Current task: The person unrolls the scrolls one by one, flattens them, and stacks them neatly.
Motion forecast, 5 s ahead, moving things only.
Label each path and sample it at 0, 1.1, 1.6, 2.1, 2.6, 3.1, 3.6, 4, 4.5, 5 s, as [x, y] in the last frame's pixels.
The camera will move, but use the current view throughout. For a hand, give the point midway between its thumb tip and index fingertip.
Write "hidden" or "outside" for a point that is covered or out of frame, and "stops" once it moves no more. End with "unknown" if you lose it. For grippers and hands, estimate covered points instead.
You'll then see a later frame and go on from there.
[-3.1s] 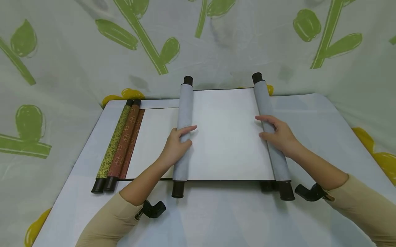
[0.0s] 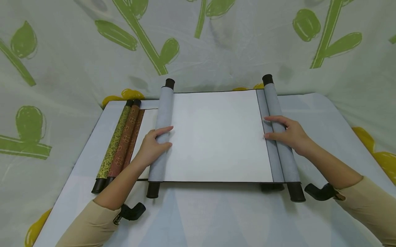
left hand: [170, 135] [167, 135] [164, 132] [170, 135] [162, 132] [162, 134] [157, 137] [154, 133] [159, 133] [153, 132]
right hand: [265, 126] [269, 124] [273, 123] [275, 123] [275, 123] [276, 123] [276, 124] [278, 124] [280, 123] [282, 122]

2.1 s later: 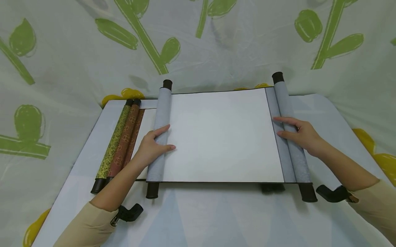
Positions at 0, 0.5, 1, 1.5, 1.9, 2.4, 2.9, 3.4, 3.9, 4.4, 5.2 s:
left hand: [170, 136] [163, 132] [162, 134] [157, 137] [155, 133] [159, 133] [154, 132] [156, 133] [151, 133] [151, 132] [142, 130]
right hand: [276, 124] [276, 124] [277, 124] [277, 125] [279, 125] [281, 124] [283, 123] [284, 125] stops

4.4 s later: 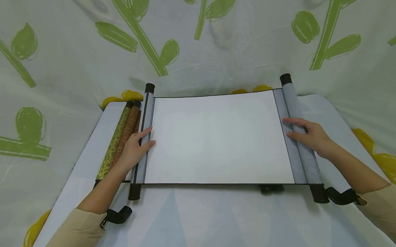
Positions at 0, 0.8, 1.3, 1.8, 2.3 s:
gray-blue scroll with white panel and black end caps: [217, 139] [216, 137] [211, 131] [203, 134] [201, 139]
left hand: [151, 133] [142, 131] [136, 123] [134, 126] [134, 130]
right hand: [285, 125] [285, 124] [279, 123] [264, 123] [259, 127]

